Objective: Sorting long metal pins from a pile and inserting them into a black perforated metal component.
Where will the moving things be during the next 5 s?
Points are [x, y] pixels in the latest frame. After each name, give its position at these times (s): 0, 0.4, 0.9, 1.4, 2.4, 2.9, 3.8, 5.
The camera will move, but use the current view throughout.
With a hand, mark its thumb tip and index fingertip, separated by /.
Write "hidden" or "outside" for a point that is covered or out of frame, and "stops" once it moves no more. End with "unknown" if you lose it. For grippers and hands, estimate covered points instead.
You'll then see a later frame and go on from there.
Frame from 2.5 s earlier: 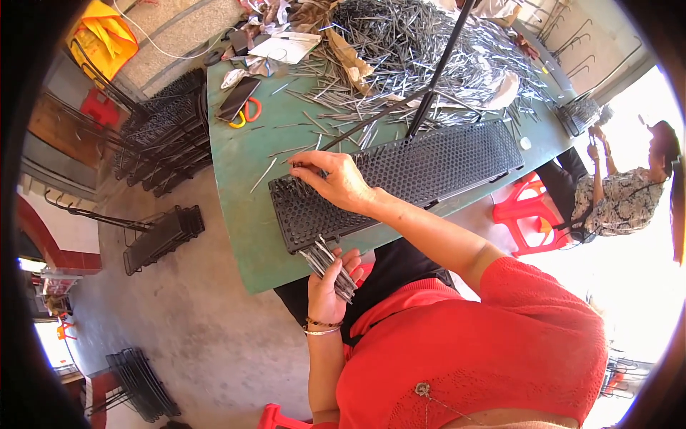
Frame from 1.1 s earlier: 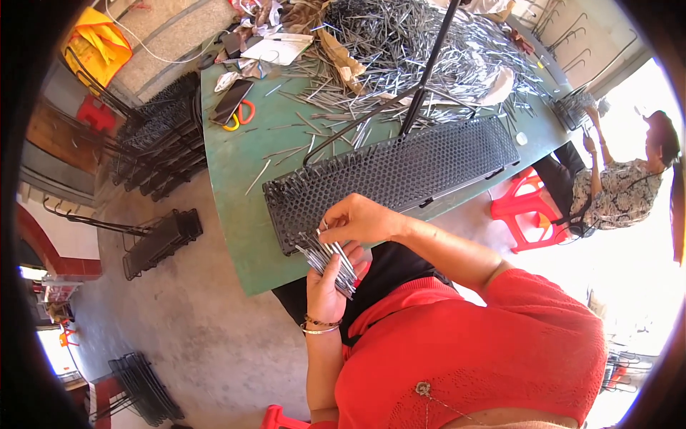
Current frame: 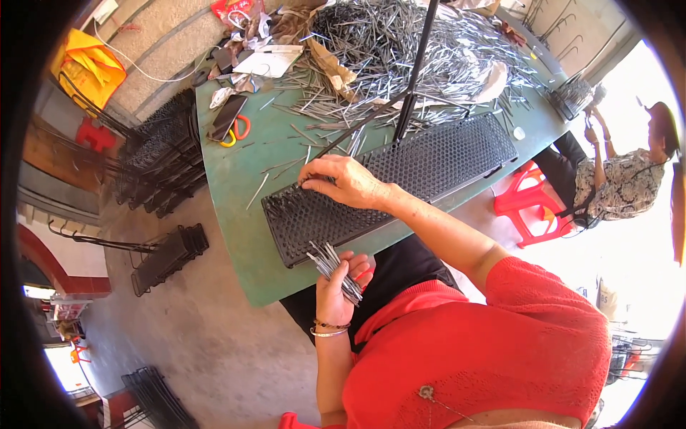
right hand: [309, 185]/[306, 177] [311, 184]/[307, 177] [312, 189]/[306, 180] [307, 184]/[306, 174] [311, 186]/[302, 167] [321, 225]/[321, 214] [307, 177]/[306, 167] [313, 201]/[302, 190]

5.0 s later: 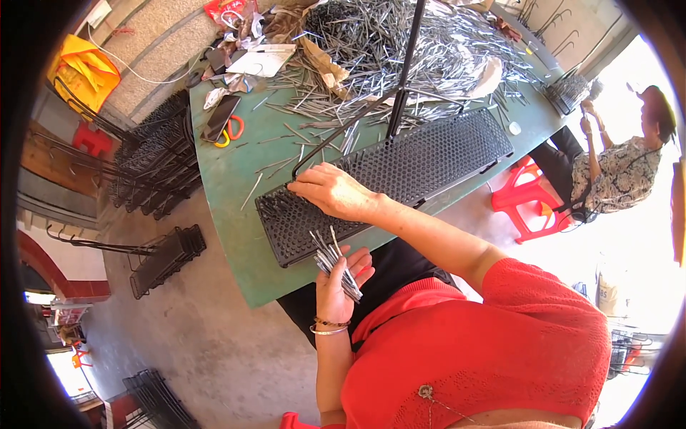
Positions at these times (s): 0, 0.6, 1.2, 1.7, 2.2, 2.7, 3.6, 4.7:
left hand: [342, 260]/[348, 249] [348, 256]/[356, 241] [352, 252]/[358, 241] [351, 255]/[358, 242] [353, 256]/[360, 243] [354, 252]/[361, 240] stops
right hand: [307, 199]/[295, 189] [328, 236]/[340, 238] [320, 164]/[320, 156] [320, 176]/[318, 167] [322, 179]/[316, 168] [319, 170]/[315, 155] [323, 174]/[323, 159] [313, 174]/[312, 162]

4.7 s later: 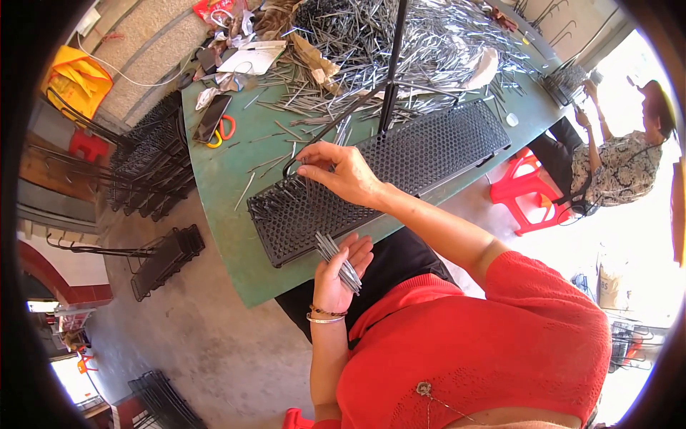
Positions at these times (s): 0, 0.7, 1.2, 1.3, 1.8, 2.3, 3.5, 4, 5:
bunch of long metal pins: [338, 263] [338, 263] [340, 263] [338, 263] [338, 261] [344, 259] [330, 278] [329, 283] [319, 279]
left hand: [343, 250]/[356, 237] [341, 253]/[356, 239] [342, 253]/[354, 238] [341, 253]/[353, 237] [339, 251]/[354, 232] [345, 246]/[360, 234] [329, 261]/[340, 242] [326, 270]/[336, 250] [323, 273]/[332, 248]
right hand: [302, 174]/[301, 160] [299, 180]/[295, 167] [300, 188]/[289, 176] [300, 189]/[290, 177] [327, 230]/[330, 227] [308, 166]/[308, 154] [282, 210]/[280, 207] [254, 213]/[250, 202] [299, 269]/[303, 262]

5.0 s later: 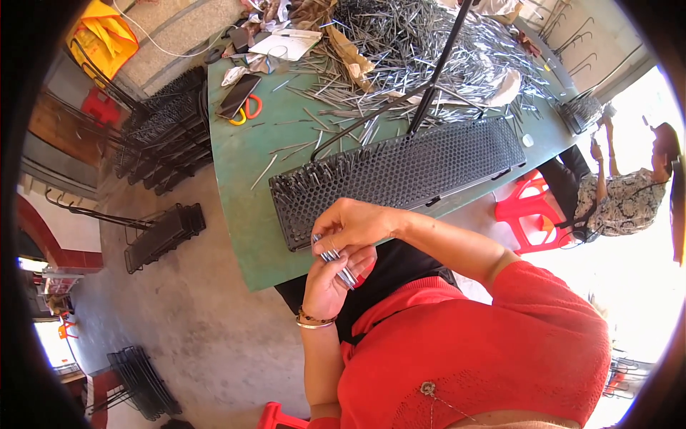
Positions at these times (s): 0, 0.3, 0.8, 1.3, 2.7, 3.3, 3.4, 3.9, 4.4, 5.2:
bunch of long metal pins: [337, 266] [308, 193] [304, 188] [300, 196] [289, 191] [289, 189] [290, 187] [293, 189] hidden hidden
single long metal pin: hidden hidden hidden hidden [278, 236] [280, 238] [281, 238] [294, 237] [315, 233] [322, 188]
left hand: [342, 261]/[352, 238] [344, 256]/[346, 234] [344, 261]/[348, 241] [302, 217]/[294, 208] [294, 249]/[290, 244] [296, 251]/[291, 245] [297, 251]/[292, 245] [311, 251]/[306, 246] [329, 250]/[323, 245] [304, 244]/[293, 235]
right hand: [320, 253]/[322, 247] [305, 182]/[305, 174] [298, 180]/[296, 166] [298, 184]/[298, 172] [291, 192]/[289, 180] [291, 189]/[286, 177] [292, 183]/[289, 172] [299, 191]/[292, 176] [306, 194]/[284, 184] [323, 176]/[318, 154]

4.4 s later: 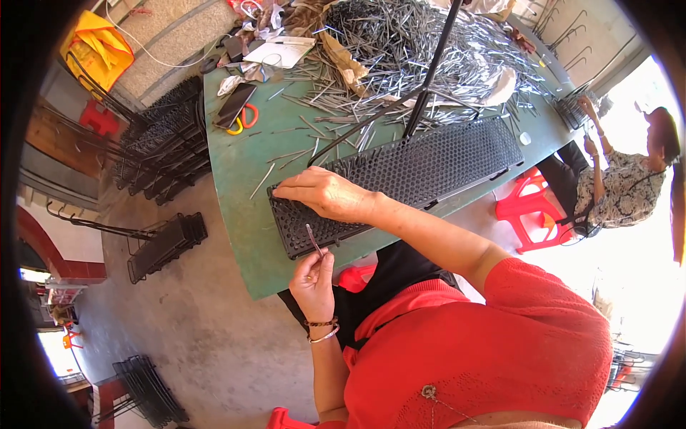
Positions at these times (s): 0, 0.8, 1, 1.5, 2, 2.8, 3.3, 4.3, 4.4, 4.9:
single long metal pin: [314, 240] [319, 197] hidden hidden hidden hidden hidden hidden hidden hidden
black perforated metal rack: [401, 179] [401, 179] [401, 179] [401, 179] [411, 178] [415, 168] [412, 176] [417, 199] stops
large cream cloth: [344, 63] [344, 63] [344, 63] [344, 63] [344, 63] [344, 63] [344, 63] [344, 63] [344, 63] outside
left hand: [329, 257]/[323, 252] [303, 252]/[292, 243] [282, 246]/[267, 236] [280, 242]/[270, 226] [271, 231]/[263, 215] [259, 228]/[253, 212] [271, 238]/[263, 220] [351, 66]/[361, 56] [347, 66]/[356, 52] [349, 62]/[341, 75]
right hand: [303, 203]/[281, 194] [320, 185]/[313, 163] [307, 177]/[301, 157] [301, 201]/[296, 187] [326, 198]/[318, 182] [500, 153]/[514, 145] [503, 155]/[513, 146] [402, 56]/[407, 52] [392, 57]/[393, 49] [352, 58]/[362, 57]

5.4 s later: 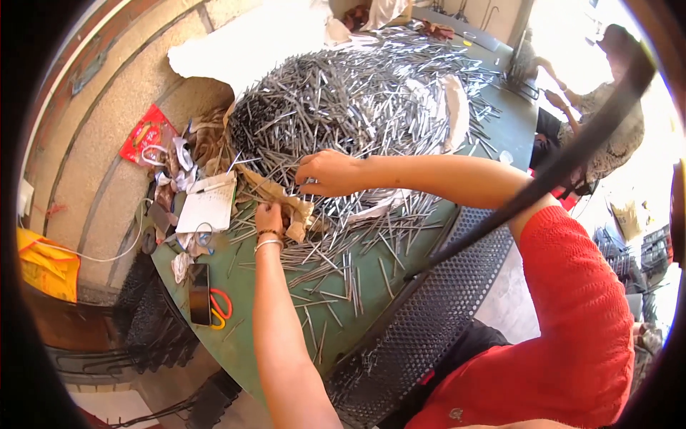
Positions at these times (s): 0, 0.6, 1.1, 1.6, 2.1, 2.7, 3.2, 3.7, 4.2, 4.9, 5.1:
large cream cloth: [263, 45] [274, 35] [274, 35] [274, 35] [274, 35] [261, 45] [271, 50] [342, 34] [379, 9] [415, 44] [430, 54]
left hand: [281, 194]/[279, 204] [265, 267]/[260, 258] [225, 265]/[220, 256] outside [310, 187]/[289, 192] [278, 205]/[280, 214] [281, 220]/[282, 235] [297, 216]/[297, 224] [344, 161]/[345, 173] [312, 188]/[308, 197] [340, 167]/[317, 167]
right hand: [309, 190]/[311, 181] [509, 174]/[504, 166] [474, 136]/[466, 130] [476, 102]/[467, 99] [268, 81]/[261, 80] [235, 97]/[225, 99] [253, 107]/[255, 108] [306, 76]/[309, 77] [395, 7]/[397, 9] [412, 81]/[412, 84] [415, 88]/[414, 91]

